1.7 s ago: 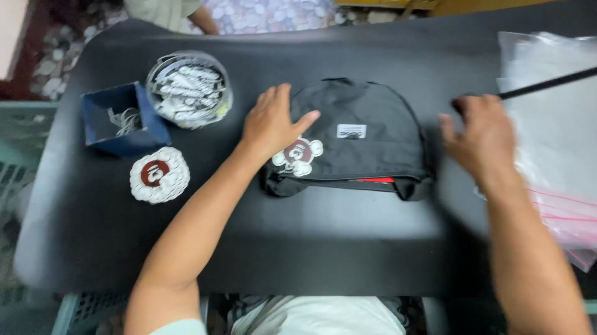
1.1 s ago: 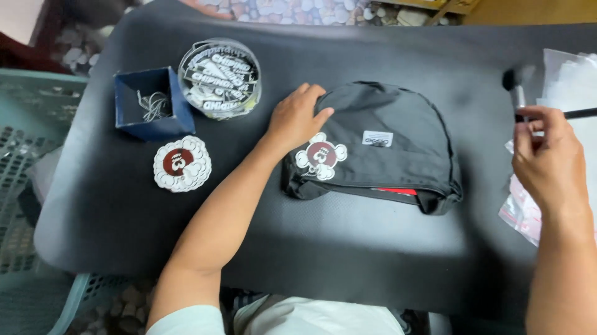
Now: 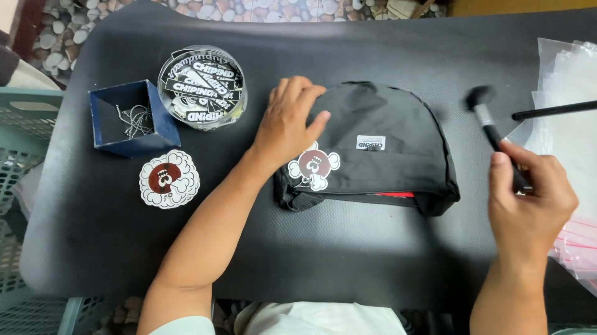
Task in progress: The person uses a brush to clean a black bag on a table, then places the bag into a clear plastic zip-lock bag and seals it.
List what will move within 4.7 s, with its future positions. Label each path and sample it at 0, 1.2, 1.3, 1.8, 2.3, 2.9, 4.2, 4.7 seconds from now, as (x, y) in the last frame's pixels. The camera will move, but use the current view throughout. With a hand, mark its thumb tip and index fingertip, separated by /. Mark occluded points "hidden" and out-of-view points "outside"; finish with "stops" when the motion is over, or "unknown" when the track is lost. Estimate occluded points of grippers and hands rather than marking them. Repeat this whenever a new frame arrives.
black makeup brush: (493, 133) (436, 99) (378, 130) (422, 139) (483, 163) (378, 157) (473, 188) (494, 109)
left hand: (326, 115)/(323, 93) (363, 167)/(349, 178) (359, 192)/(355, 171) (329, 204)/(322, 157) (319, 194)/(311, 154) (313, 194)/(295, 160) (311, 192)/(296, 162) (327, 136)/(305, 110)
right hand: (503, 154)/(506, 144) (462, 99)/(458, 101) (401, 119)/(398, 117) (462, 134)/(457, 138) (517, 174)/(512, 175) (404, 160)/(396, 156) (507, 181)/(500, 186) (507, 131)/(513, 117)

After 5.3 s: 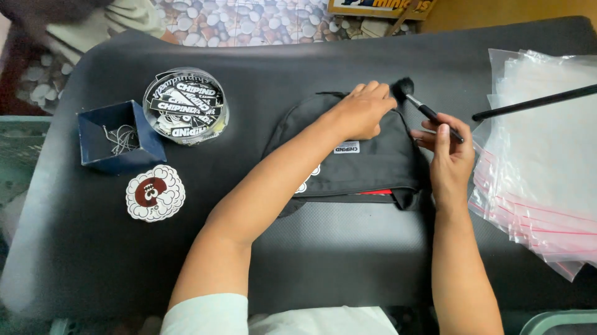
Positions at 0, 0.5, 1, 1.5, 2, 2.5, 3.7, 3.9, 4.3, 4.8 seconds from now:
black makeup brush: (427, 111) (451, 117) (420, 106) (381, 59) (331, 66) (343, 68) (401, 172) (468, 147) (460, 154) (460, 151)
left hand: (372, 124)/(389, 110) (364, 112)/(378, 114) (308, 107)/(305, 101) (293, 133)/(285, 119) (288, 138)/(291, 149) (283, 134)/(289, 143) (286, 119)/(282, 113) (288, 133)/(278, 118) (283, 223)/(287, 186) (270, 209)/(286, 181)
right hand: (447, 127)/(441, 116) (488, 122)/(470, 119) (463, 97)/(442, 101) (390, 49)/(388, 58) (336, 34)/(363, 65) (354, 39)/(355, 62) (421, 167)/(415, 171) (477, 164)/(479, 153) (458, 202)/(455, 170) (431, 193)/(420, 175)

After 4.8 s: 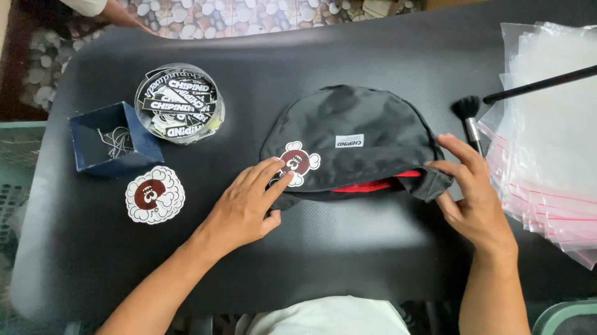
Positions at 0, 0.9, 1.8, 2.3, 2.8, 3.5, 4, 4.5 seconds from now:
black makeup brush: (474, 138) (476, 148) (402, 109) (381, 86) (354, 163) (441, 92) (436, 101) (362, 99)
left hand: (274, 207)/(289, 177) (293, 184)/(270, 191) (295, 126)/(299, 123) (296, 124)/(299, 112) (293, 112)/(303, 115) (301, 129)/(300, 114) (300, 129)/(300, 115) (297, 120)/(299, 118)
right hand: (442, 184)/(430, 165) (447, 136)/(461, 114) (426, 129)/(414, 118) (399, 94)/(396, 81) (380, 134)/(383, 167) (448, 101)/(445, 95) (458, 102)/(451, 104) (388, 91)/(379, 95)

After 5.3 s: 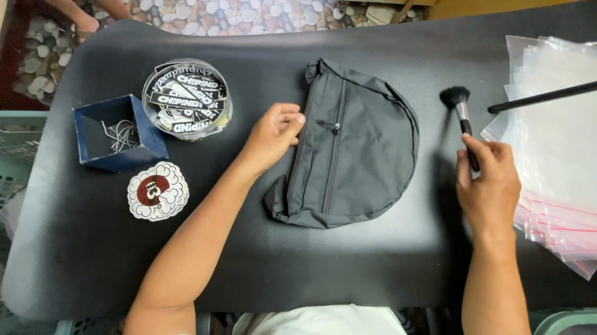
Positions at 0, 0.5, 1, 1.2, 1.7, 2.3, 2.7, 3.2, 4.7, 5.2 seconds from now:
black fabric bag with hang tag: (349, 147) (349, 147) (366, 164) (369, 146) (352, 151) stops
black makeup brush: (465, 128) (469, 134) (469, 134) (469, 134) (469, 134) (474, 120) (398, 105) (387, 93) (393, 197) (430, 127)
left hand: (302, 118)/(300, 111) (255, 220)/(282, 193) (297, 203)/(311, 189) (288, 140)/(291, 124) (308, 101)/(301, 99) (315, 123)/(308, 106) (313, 122)/(310, 108) (318, 123)/(315, 113) (311, 125)/(315, 112) (329, 134)/(314, 130)
right hand: (464, 153)/(467, 136) (416, 192)/(402, 163) (413, 186)/(410, 170) (460, 173)/(484, 204) (397, 129)/(406, 110) (475, 138)/(483, 129) (413, 130)/(411, 112) (408, 110)/(402, 99) (411, 151)/(406, 182) (465, 120)/(448, 123)

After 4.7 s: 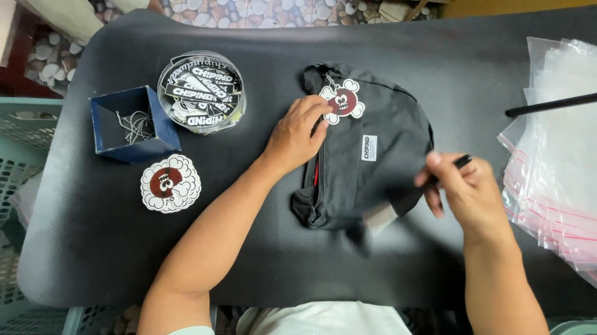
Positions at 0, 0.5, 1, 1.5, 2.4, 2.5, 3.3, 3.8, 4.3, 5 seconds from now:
black fabric bag with hang tag: (367, 151) (367, 151) (367, 151) (367, 151) (367, 151) (367, 151) (367, 151) (367, 151) (362, 152) (355, 160)
black makeup brush: (409, 200) (450, 131) (456, 135) (423, 115) (407, 175) (390, 179) (375, 174) (473, 127) (467, 136) (467, 136)
left hand: (326, 124)/(330, 111) (343, 133)/(329, 128) (351, 140)/(336, 149) (350, 141)/(342, 149) (314, 108)/(298, 102) (312, 105)/(294, 93) (327, 106)/(321, 109) (329, 138)/(306, 141) (329, 140)/(310, 138) (327, 138)/(317, 133)
right hand: (429, 154)/(421, 185) (486, 124)/(467, 126) (484, 132)/(471, 131) (437, 111)/(433, 111) (440, 152)/(432, 166) (401, 157)/(403, 186) (392, 170)/(391, 175) (471, 147)/(474, 133) (407, 159)/(429, 137) (400, 178)/(431, 148)

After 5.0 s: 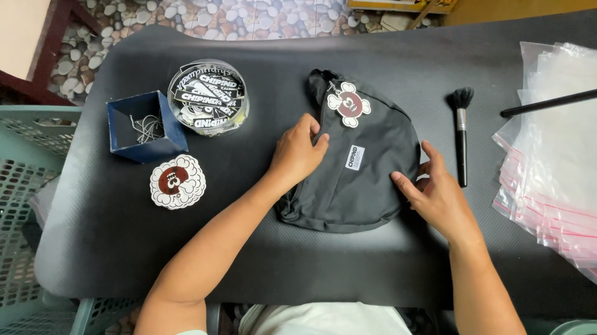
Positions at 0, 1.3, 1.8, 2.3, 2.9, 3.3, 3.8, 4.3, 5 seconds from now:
black fabric bag with hang tag: (353, 158) (366, 198) (367, 228) (372, 226) (370, 229) (369, 232) (408, 250) (411, 252) (416, 251)
clear plastic zip-lock bag: hidden outside outside outside (356, 123) (336, 108) (342, 113) (343, 106) (340, 105)
left hand: (326, 138)/(316, 134) (330, 170)/(325, 167) (331, 206)/(325, 201) (324, 159)/(313, 169) (329, 102)/(330, 103) (300, 89)/(297, 88) (301, 102)/(280, 80) (344, 170)/(339, 169) (344, 153)/(337, 161)
right hand: (395, 174)/(425, 146) (569, 178)/(586, 171) outside outside (386, 139)/(391, 124) (411, 189)/(425, 169) (474, 233)/(471, 216) (463, 224)/(469, 224) (470, 227)/(475, 226)

